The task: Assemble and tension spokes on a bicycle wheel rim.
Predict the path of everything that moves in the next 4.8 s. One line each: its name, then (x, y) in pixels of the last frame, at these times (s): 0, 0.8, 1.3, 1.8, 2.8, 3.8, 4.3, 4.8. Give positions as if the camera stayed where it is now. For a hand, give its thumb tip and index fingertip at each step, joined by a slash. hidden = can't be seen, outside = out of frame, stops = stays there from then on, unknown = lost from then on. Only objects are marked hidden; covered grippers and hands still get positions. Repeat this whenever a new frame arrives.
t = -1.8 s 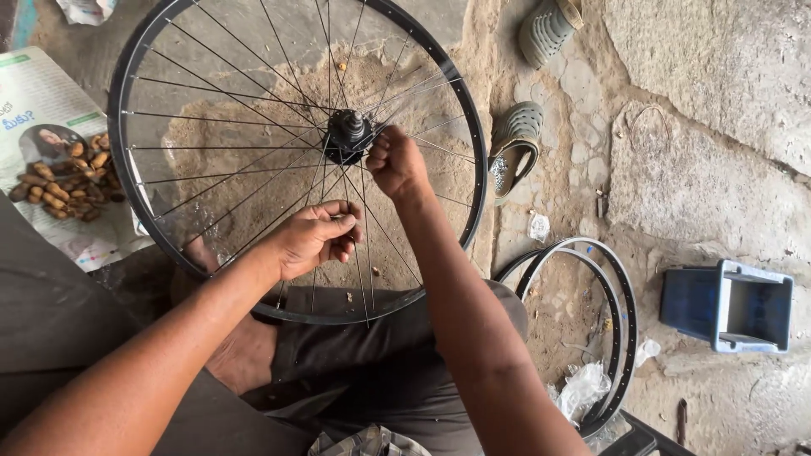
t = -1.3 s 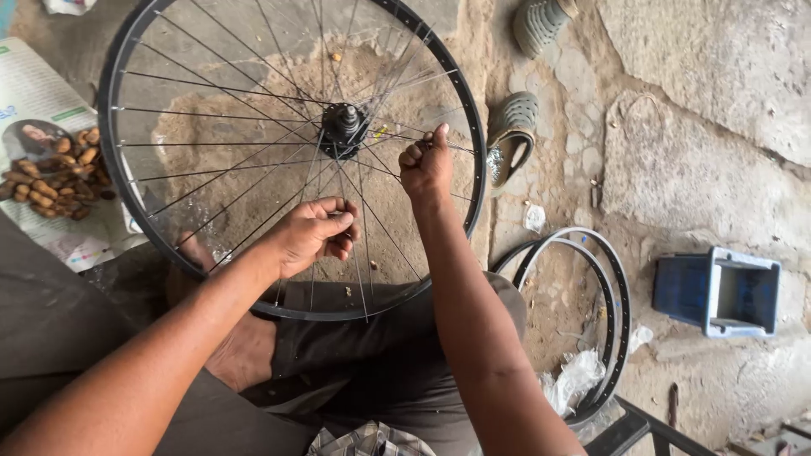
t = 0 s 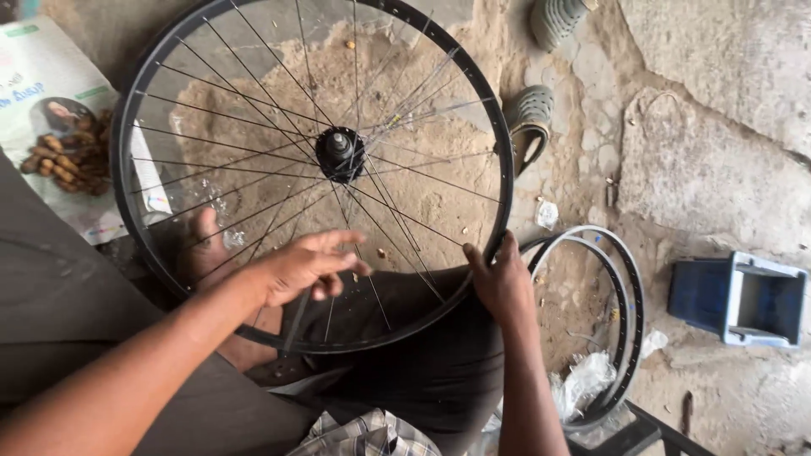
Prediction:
black spoked bicycle wheel: (323, 162) (313, 130) (315, 142) (321, 140) (330, 136) (337, 130) (340, 122) (331, 136)
left hand: (355, 255)/(364, 246) (386, 228)/(389, 230) (374, 233)/(378, 233) (400, 282)/(398, 293) (392, 277)/(395, 286) (398, 278)/(401, 288) (405, 276)/(409, 288) (404, 268)/(408, 271)
right hand: (470, 241)/(514, 223) (468, 181)/(491, 155) (469, 182)/(489, 160) (435, 283)/(423, 261) (476, 238)/(474, 229) (525, 147)/(520, 132) (529, 109)/(520, 117) (539, 144)/(534, 141)

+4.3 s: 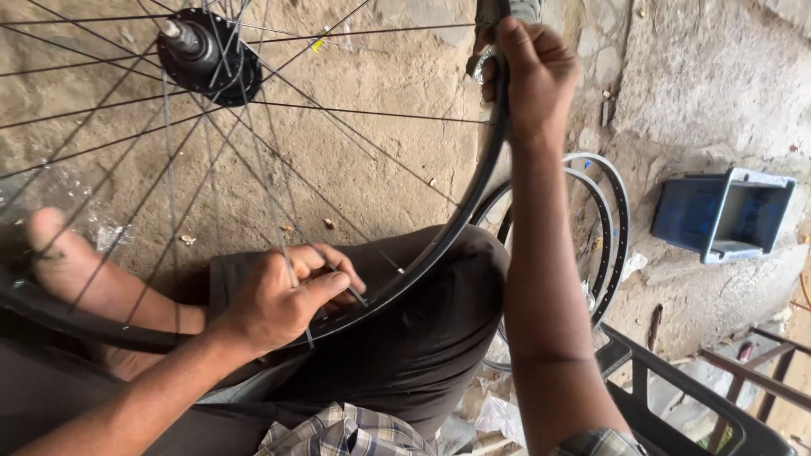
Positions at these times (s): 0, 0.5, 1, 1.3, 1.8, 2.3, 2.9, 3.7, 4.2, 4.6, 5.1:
black spoked bicycle wheel: (209, 63) (201, 83) (207, 106) (212, 98) (201, 102) (211, 88) (306, 157) (344, 170) (331, 147) (292, 115) (271, 110)
bare black rim with spoke holes: (565, 251) (565, 251) (565, 251) (565, 251) (565, 251) (565, 251) (565, 251) (629, 285) (612, 238) stops
bare black rim with spoke holes: (539, 269) (539, 269) (539, 269) (539, 269) (539, 269) (539, 269) (539, 269) (602, 289) (575, 257) stops
left hand: (345, 274)/(353, 285) (349, 251)/(356, 253) (343, 246)/(350, 250) (351, 242)/(358, 247) (352, 240)/(358, 247) (357, 251)/(362, 254) (268, 264)/(271, 259) (304, 248)/(300, 249) (339, 272)/(346, 267) (369, 279)/(376, 274) (378, 285)/(378, 278)
right hand: (510, 20)/(497, 33) (520, 60)/(514, 55) (500, 57)/(494, 61) (498, 61)/(494, 64) (500, 239)/(491, 237) (538, 265)/(536, 259) (501, 268)/(501, 261) (519, 282)/(522, 270) (473, 255)/(473, 246) (479, 252)/(471, 241) (489, 249)/(487, 245)

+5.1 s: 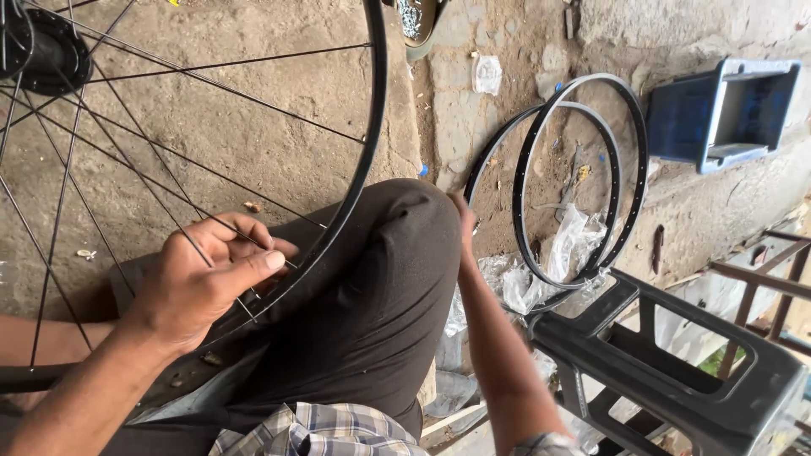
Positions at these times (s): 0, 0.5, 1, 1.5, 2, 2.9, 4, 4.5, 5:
black spoked bicycle wheel: (70, 76) (9, 97) (19, 195) (28, 229) (48, 226) (18, 248) outside outside outside
left hand: (272, 258)/(273, 251) (267, 259)/(263, 254) (230, 260)/(220, 259) (206, 256)/(204, 264) (206, 250)/(210, 256) (142, 280)/(138, 253) (87, 280)/(99, 262) unknown
right hand: (437, 205)/(436, 201) (357, 293)/(348, 296) (234, 353)/(225, 344) (216, 356)/(207, 356) (193, 360)/(196, 358) (150, 353)/(139, 346) (172, 365)/(138, 316) (204, 258)/(180, 217) unknown

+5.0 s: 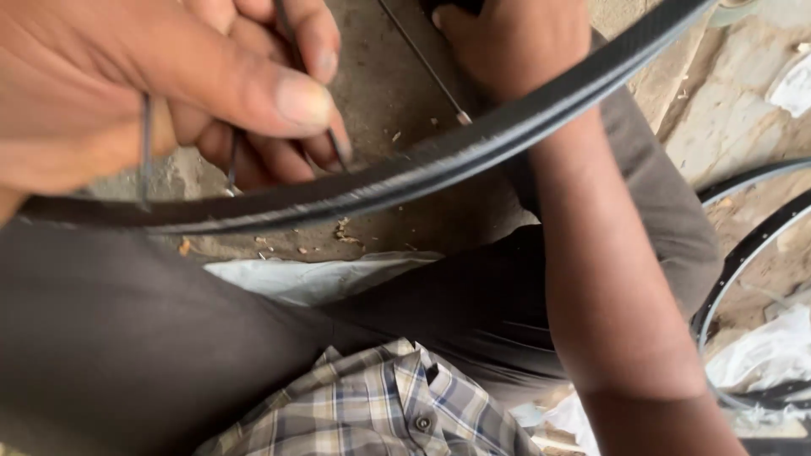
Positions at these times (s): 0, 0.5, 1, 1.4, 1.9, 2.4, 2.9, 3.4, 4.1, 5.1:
black spoked bicycle wheel: (367, 76) (341, 31) outside outside outside outside outside outside outside outside
left hand: (303, 100)/(312, 87) (384, 82)/(393, 94) (425, 97)/(437, 86) (489, 112)/(497, 96) (532, 97)/(551, 87) (542, 134)/(547, 126) (466, 120)/(476, 114) (445, 119)/(456, 95) (452, 118)/(461, 99) (451, 132)/(463, 100)

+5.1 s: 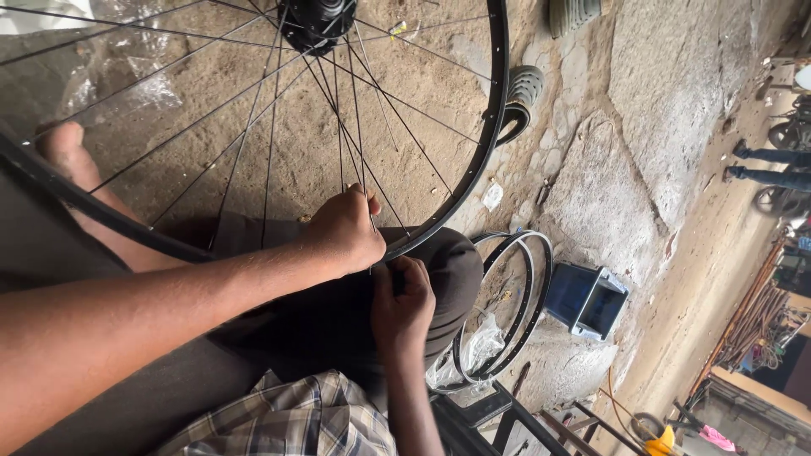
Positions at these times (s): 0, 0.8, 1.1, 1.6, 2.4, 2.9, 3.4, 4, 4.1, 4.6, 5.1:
black spoked bicycle wheel: (291, 32) (295, 24) (304, 18) (304, 15) (318, 49) (383, 93) (330, 57) (350, 56) (385, 41) (395, 29) (382, 17)
left hand: (363, 232)/(367, 211) (367, 236)/(365, 208) (358, 226)/(370, 211) (360, 224)/(364, 205) (370, 165)/(377, 122) unknown
right hand: (382, 267)/(389, 265) outside outside outside outside (435, 1)/(432, 4) outside outside outside (546, 16)/(538, 11) (472, 177)/(480, 188)

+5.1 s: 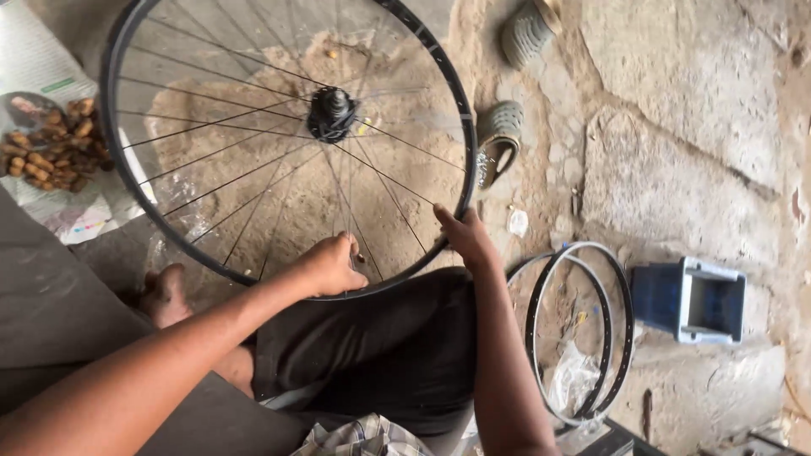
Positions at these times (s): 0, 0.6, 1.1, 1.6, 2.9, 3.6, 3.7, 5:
black spoked bicycle wheel: (307, 124) (304, 115) (327, 131) (333, 141) (402, 147) (359, 102) stops
left hand: (359, 281)/(351, 254) (364, 274)/(347, 249) (372, 284)/(366, 285) (400, 271)/(394, 267) (449, 225)/(442, 225) (450, 227)/(435, 227) stops
right hand: (437, 209)/(456, 216) (449, 199)/(453, 202) (482, 167)/(475, 175) (490, 178)/(484, 181) (463, 265)/(482, 264) (451, 271)/(469, 259) (448, 271)/(468, 260) (448, 267)/(451, 269)

